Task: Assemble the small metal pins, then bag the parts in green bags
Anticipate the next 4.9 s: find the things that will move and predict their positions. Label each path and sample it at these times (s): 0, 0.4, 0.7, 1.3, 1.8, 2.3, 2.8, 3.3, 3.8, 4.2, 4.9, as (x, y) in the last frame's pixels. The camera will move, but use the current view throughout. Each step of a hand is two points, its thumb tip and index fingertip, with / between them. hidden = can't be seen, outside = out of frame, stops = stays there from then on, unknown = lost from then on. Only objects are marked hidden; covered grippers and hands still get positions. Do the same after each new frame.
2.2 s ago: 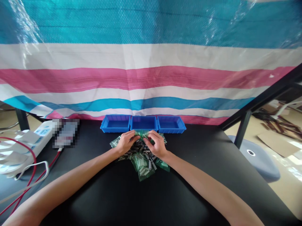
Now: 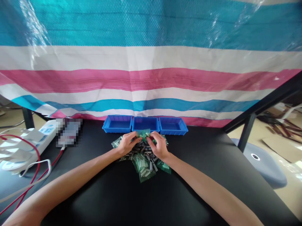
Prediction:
small green bag of parts: (143, 134) (144, 134) (144, 134) (142, 133) (168, 115) (167, 127) stops
left hand: (142, 137)/(137, 141) (142, 137)/(137, 140) (139, 134)/(137, 141) (141, 135)/(140, 130) (137, 130)/(138, 129) (129, 161)/(133, 138) (137, 174)/(138, 144) (141, 169)/(140, 142) (138, 137)/(140, 136) (139, 133)/(142, 132) (144, 139)/(146, 138)
right hand: (148, 138)/(149, 140) (148, 137)/(148, 139) (148, 137)/(148, 140) (146, 136)/(147, 136) (173, 117)/(173, 120) (158, 157)/(157, 137) (148, 172)/(148, 146) (148, 165)/(148, 144) (143, 145)/(143, 143) (145, 136)/(144, 137) (151, 136)/(148, 134)

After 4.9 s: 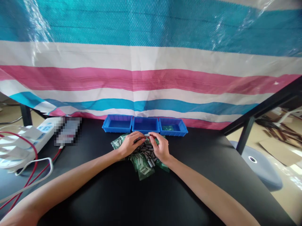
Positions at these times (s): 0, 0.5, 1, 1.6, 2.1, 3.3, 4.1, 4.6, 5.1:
left hand: (144, 139)/(146, 138) (145, 140)/(145, 137) (143, 138)/(144, 136) (141, 136)/(143, 133) (142, 136)/(143, 133) (140, 135)/(143, 132) (142, 139)/(144, 133) stops
right hand: (152, 138)/(149, 135) (150, 138)/(146, 136) (148, 139)/(147, 137) (149, 138)/(147, 135) (150, 139)/(148, 135) (150, 139)/(146, 137) (146, 141)/(144, 138) (150, 140)/(151, 143) (149, 140)/(148, 140)

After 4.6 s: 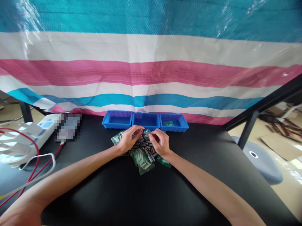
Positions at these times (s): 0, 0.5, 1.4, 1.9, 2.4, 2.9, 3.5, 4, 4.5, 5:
right hand: (150, 135)/(151, 139) (149, 135)/(148, 135) (149, 135)/(148, 134) stops

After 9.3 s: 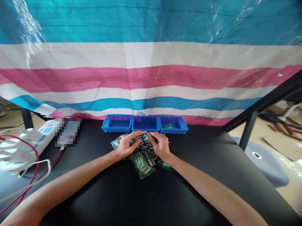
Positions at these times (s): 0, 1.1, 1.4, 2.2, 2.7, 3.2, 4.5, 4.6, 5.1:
left hand: (140, 140)/(145, 132) (140, 141)/(145, 133) (140, 141)/(144, 134) (140, 141)/(144, 134) (139, 141)/(144, 133) (140, 141)/(145, 134) (140, 142)/(145, 134) (140, 141)/(144, 135) (137, 137)/(136, 137)

